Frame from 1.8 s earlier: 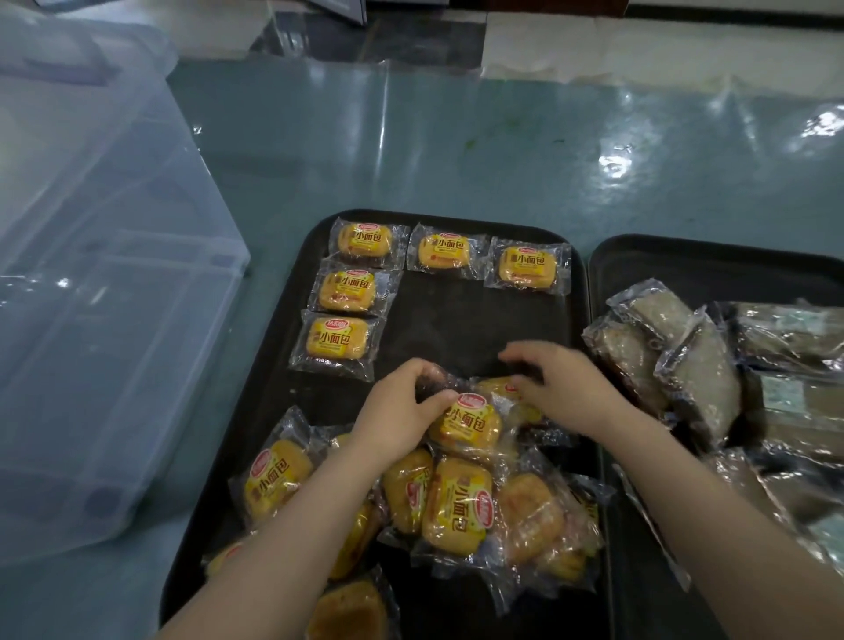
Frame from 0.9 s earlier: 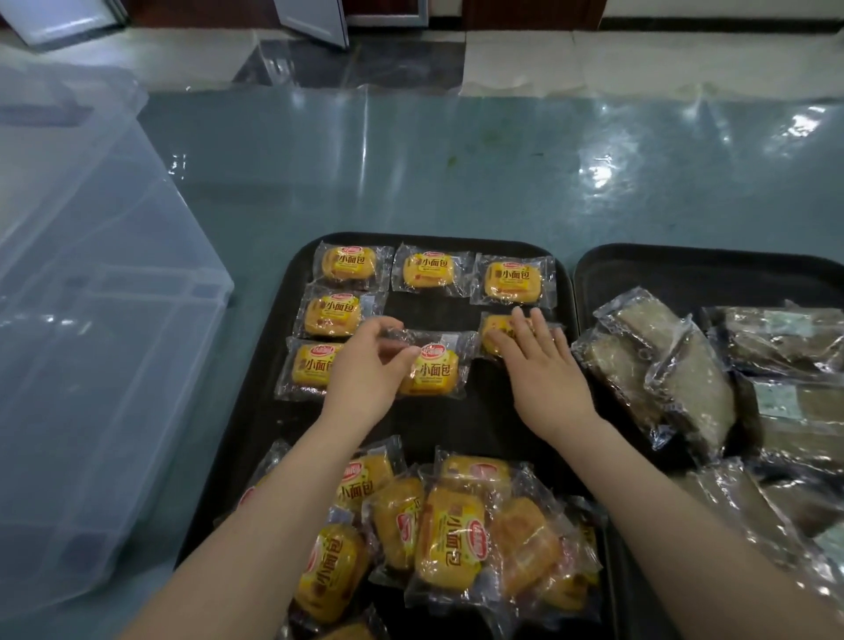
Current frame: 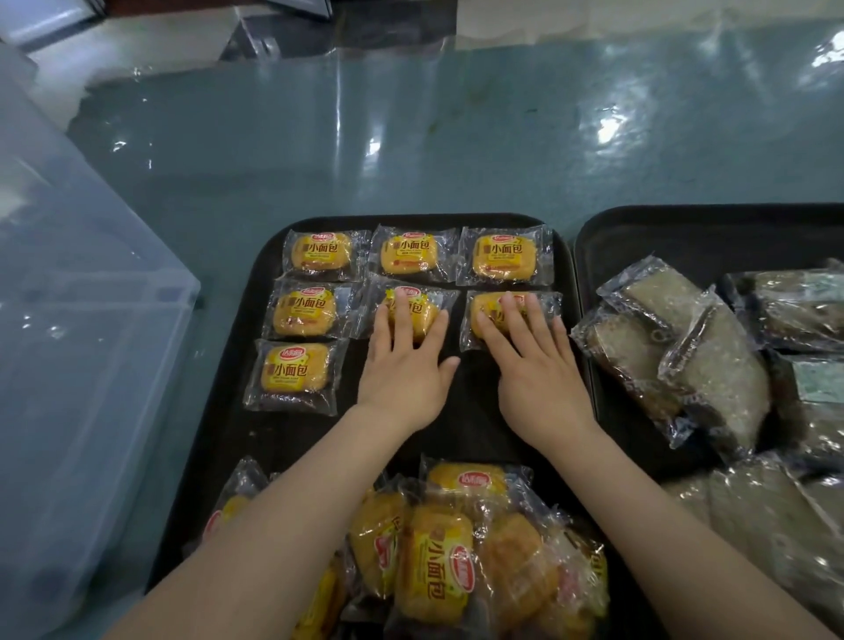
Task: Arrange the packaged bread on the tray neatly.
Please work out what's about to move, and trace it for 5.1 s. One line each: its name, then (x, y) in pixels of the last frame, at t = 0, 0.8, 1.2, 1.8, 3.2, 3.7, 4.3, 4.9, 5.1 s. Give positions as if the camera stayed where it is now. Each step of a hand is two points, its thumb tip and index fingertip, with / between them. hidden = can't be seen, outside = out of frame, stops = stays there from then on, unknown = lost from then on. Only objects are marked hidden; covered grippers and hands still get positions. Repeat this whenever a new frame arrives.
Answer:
yellow packaged bun: (378, 541) (378, 541) (378, 557) (326, 528) (404, 430) (397, 416) (398, 380) stops
yellow packaged bun: (468, 482) (468, 482) (464, 503) (504, 453) (511, 407) (508, 390) (501, 380) stops
yellow packaged bun: (327, 512) (327, 512) (327, 512) (327, 512) (327, 512) (327, 512) (327, 512) (333, 537) (333, 534)
yellow packaged bun: hidden hidden hidden (494, 592) (494, 592) (494, 592) (494, 592) (498, 592) (510, 530)
left hand: (452, 353)/(440, 303) (393, 396)/(391, 346) (379, 543)/(374, 508) (309, 504)/(306, 481) (356, 411)/(326, 355) (456, 471)/(432, 395) (452, 433)/(425, 359) (350, 559)/(339, 479) (353, 565)/(340, 485)
right hand: (508, 366)/(483, 308) (491, 389)/(479, 352) (466, 560)/(443, 462) (488, 484)/(476, 430) (518, 458)/(521, 399) (497, 470)/(498, 399) (486, 457)/(493, 384) (485, 604)/(479, 530) (501, 536)/(511, 490)

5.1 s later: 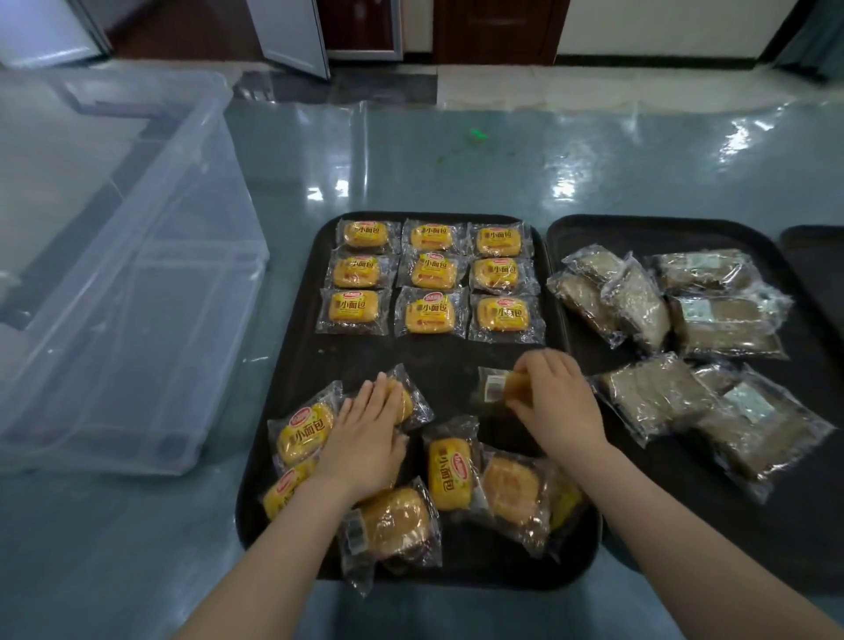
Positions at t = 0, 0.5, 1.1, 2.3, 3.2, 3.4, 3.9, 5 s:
yellow packaged bun: (394, 401) (395, 404) (394, 405) (429, 364) stops
yellow packaged bun: (516, 387) (511, 424) (506, 395) (517, 368) stops
yellow packaged bun: (305, 430) (305, 430) (305, 430) (305, 430) (305, 430) (309, 428) (344, 358) (343, 358)
yellow packaged bun: (289, 487) (289, 487) (289, 487) hidden (307, 496) (305, 500) (311, 487) (309, 457)
yellow packaged bun: (378, 470) (378, 470) (378, 470) (378, 470) (378, 470) (378, 470) (378, 470) (416, 447)
left hand: (405, 427)/(397, 373) (403, 428)/(394, 376) (403, 430)/(394, 376) (449, 403)/(450, 369) (301, 459)/(291, 422) (299, 465)/(288, 417) (327, 493)/(310, 446) (342, 487)/(341, 431)
right hand: (507, 403)/(514, 369) (522, 447)/(507, 406) (488, 421)/(511, 396) (496, 408)/(492, 349) (369, 417)/(339, 394) (348, 447)/(292, 426) (328, 402)/(318, 359) (423, 479)/(410, 428)

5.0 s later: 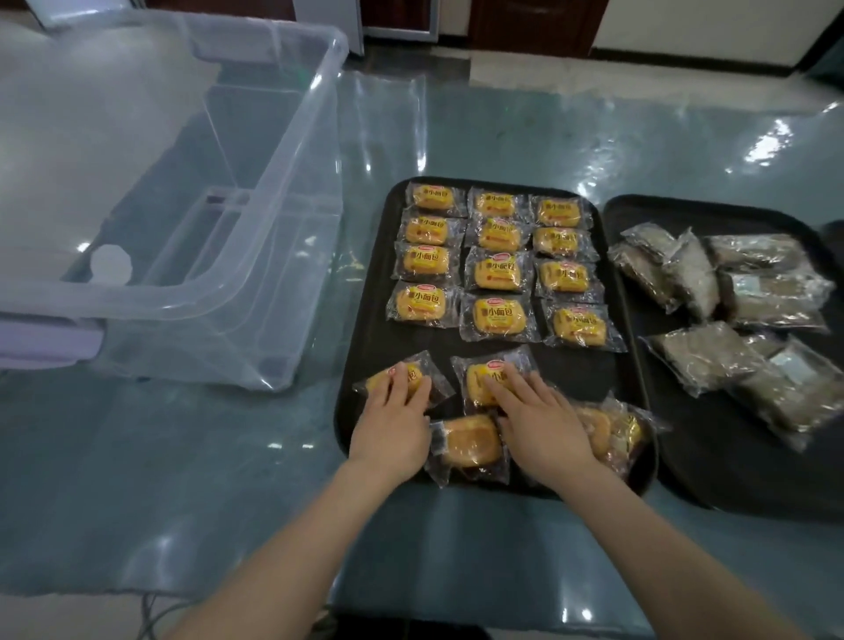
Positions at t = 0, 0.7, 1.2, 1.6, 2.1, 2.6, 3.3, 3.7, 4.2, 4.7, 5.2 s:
yellow packaged bun: (397, 383) (416, 350) stops
yellow packaged bun: (492, 383) (505, 380) (502, 368) stops
yellow packaged bun: (470, 442) (470, 442) (470, 442) (468, 441) (445, 436) (426, 430) (406, 423) (429, 414) (410, 421) (419, 423) (429, 428)
yellow packaged bun: (530, 414) (530, 414) (530, 414) (530, 414) (530, 414) (530, 414) (530, 414) (530, 414) (524, 437) (522, 445) (516, 414)
left hand: (427, 411)/(425, 364) (438, 388)/(442, 342) (444, 408)/(445, 380) (440, 464)/(431, 435) (411, 437)/(415, 443) (385, 413)/(391, 436) (412, 407)/(418, 404) (409, 421)/(403, 389) (389, 409)/(374, 369) (406, 410)/(408, 382) (518, 425)/(517, 431)
right hand: (498, 410)/(487, 366) (497, 412)/(499, 366) (488, 400)/(497, 354) (505, 440)/(473, 406) (466, 408)/(471, 415) (452, 394)/(470, 410) (450, 380)/(454, 363) (469, 391)/(477, 385) (496, 427)/(493, 406) (541, 460)/(515, 403) (508, 458)/(515, 401)

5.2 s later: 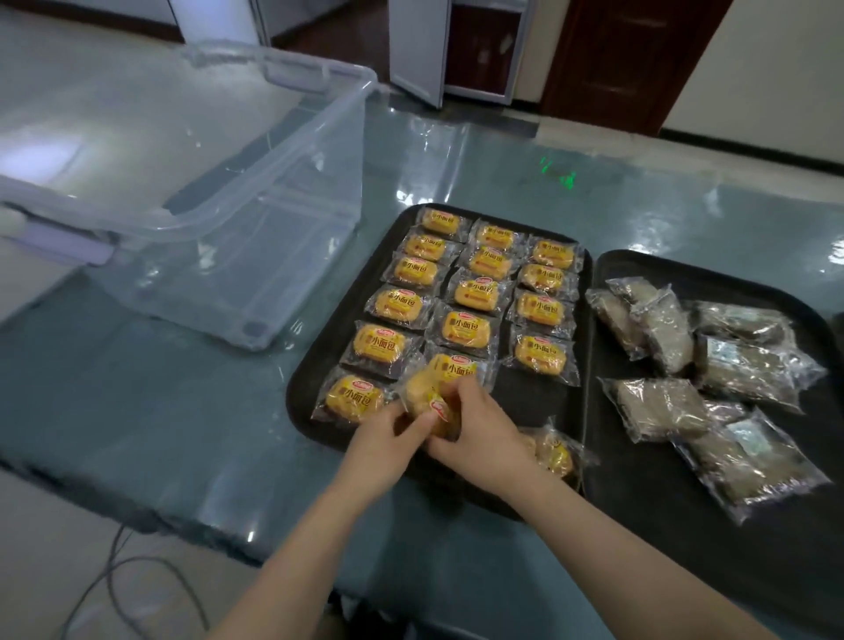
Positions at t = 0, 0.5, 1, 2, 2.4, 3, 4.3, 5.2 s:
yellow packaged bun: (433, 401) (426, 421) (440, 413) (437, 431) (430, 436) (437, 438) stops
yellow packaged bun: (524, 451) (524, 451) (524, 451) (524, 451) (524, 451) (515, 452) (534, 386) (534, 368)
left hand: (432, 411)/(432, 418) (430, 442)/(419, 412) (404, 378)/(411, 385) (376, 422)/(380, 394) (392, 446)/(388, 396) (451, 462)/(453, 406) (458, 449)/(454, 393) (493, 359)/(498, 352)
right hand: (416, 439)/(439, 393) (452, 401)/(443, 375) (465, 413)/(473, 403) (465, 419)/(459, 395) (444, 447)/(419, 422) (523, 469)/(514, 420) (551, 372)/(533, 362) (531, 382)/(550, 356)

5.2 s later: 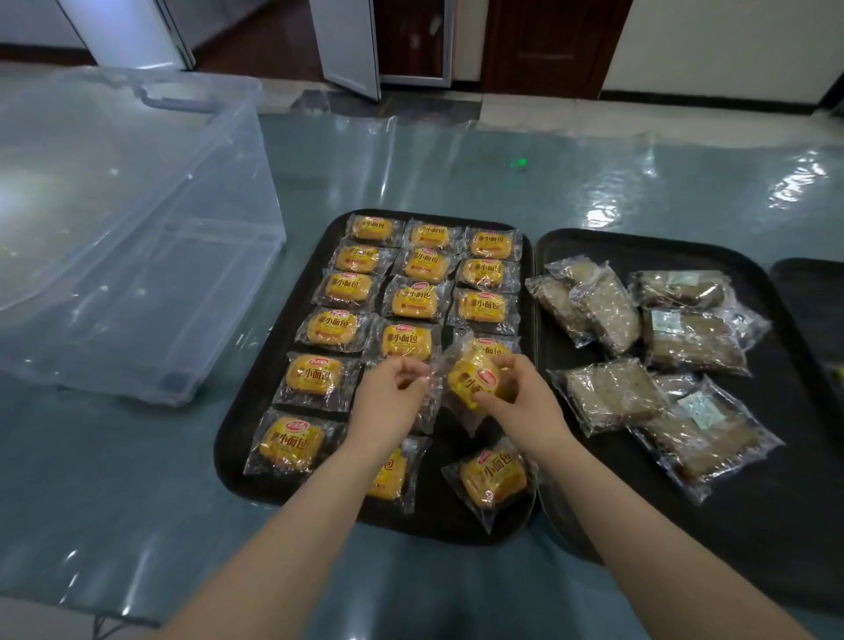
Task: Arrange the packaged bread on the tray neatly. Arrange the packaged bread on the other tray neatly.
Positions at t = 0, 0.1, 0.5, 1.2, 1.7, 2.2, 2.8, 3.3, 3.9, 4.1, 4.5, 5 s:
yellow packaged bun: (472, 379) (489, 382) (490, 406) (482, 404) stops
yellow packaged bun: (492, 478) (492, 478) (492, 478) (473, 483) (463, 483) (463, 481) stops
brown packaged bread slice: (608, 309) (608, 309) (608, 309) (608, 309) (608, 309) (608, 309) (608, 309) (608, 309) (608, 309) (612, 314) (592, 328) (600, 386)
brown packaged bread slice with label: (681, 289) (681, 289) (681, 289) (681, 289) (681, 289) (681, 289) (681, 289) (681, 289) (681, 289) (681, 289) (667, 289) (667, 323)
brown packaged bread slice with label: (694, 340) (694, 340) (694, 340) (694, 340) (694, 340) (694, 340) (694, 340) (694, 340) (694, 340) (694, 340) (678, 349) (695, 392)
brown packaged bread slice: (611, 393) (611, 393) (611, 393) (611, 393) (611, 393) (611, 393) (611, 393) (611, 393) (611, 393) (611, 393) (611, 393) (629, 460)
left hand: (426, 378)/(430, 369) (427, 390)/(427, 367) (422, 446)/(420, 383) (404, 465)/(402, 405) (382, 494)/(388, 432) (367, 499)/(380, 435) (374, 494)/(387, 427) (495, 390)/(486, 328) (607, 334)/(591, 296) (617, 331)/(606, 285) (635, 337)/(615, 286) (649, 400)/(614, 349)
right hand: (472, 394)/(485, 364) (492, 393)/(495, 358) (493, 423)/(480, 386) (494, 492)/(475, 449) (419, 534)/(444, 466) (410, 527)/(448, 463) (439, 492)/(468, 439) (575, 388)/(582, 345) (693, 355)/(686, 305) (693, 329)/(683, 307) (664, 304)/(658, 273) (678, 343)/(674, 303)

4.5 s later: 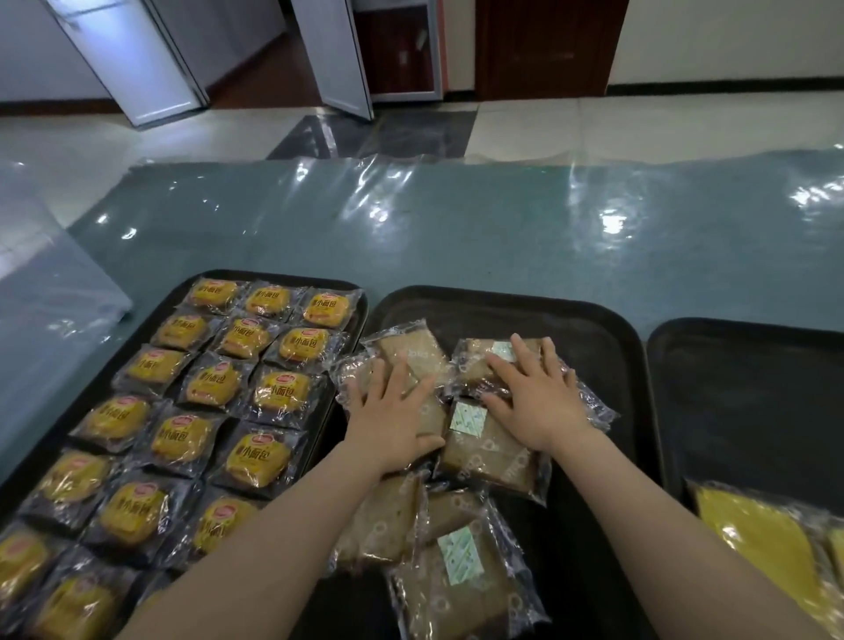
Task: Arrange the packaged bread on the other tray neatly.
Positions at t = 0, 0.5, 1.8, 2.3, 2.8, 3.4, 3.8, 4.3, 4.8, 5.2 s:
brown packaged bread slice: (413, 351) (413, 351) (413, 351) (457, 328) (537, 335) stops
brown packaged bread slice: (361, 377) (361, 377) (392, 373) (413, 370) (427, 348) (442, 318) stops
brown packaged bread slice: (410, 413) (401, 491) (390, 536) (390, 536) (390, 536) (390, 536) (390, 536) (385, 553) (390, 470) (387, 461)
brown packaged bread slice with label: (502, 366) (505, 407) (531, 507) stops
brown packaged bread slice: (584, 402) (584, 402) (586, 399) (596, 404) (596, 404) (596, 404) (575, 401) (553, 440) (548, 426) (550, 413)
brown packaged bread slice with label: (494, 449) (500, 510) (498, 579) stops
brown packaged bread slice: (380, 521) (366, 615) hidden hidden hidden hidden hidden outside stops
left hand: (443, 432)/(430, 366) (430, 523)/(415, 447) (412, 406)/(415, 355) (428, 390)/(430, 353) (447, 367)/(437, 327) (453, 343)/(445, 309) (438, 422)/(440, 377) (391, 511)/(393, 488) (369, 429)/(363, 400) (429, 495)/(416, 437)
right hand: (482, 390)/(489, 347) (486, 444)/(493, 389) (496, 390)/(513, 355) (464, 355)/(449, 329) (508, 368)/(504, 332) (514, 371)/(516, 335) (540, 429)/(578, 375) (562, 475)/(528, 425) (529, 464)/(518, 413) (509, 450)/(503, 414)

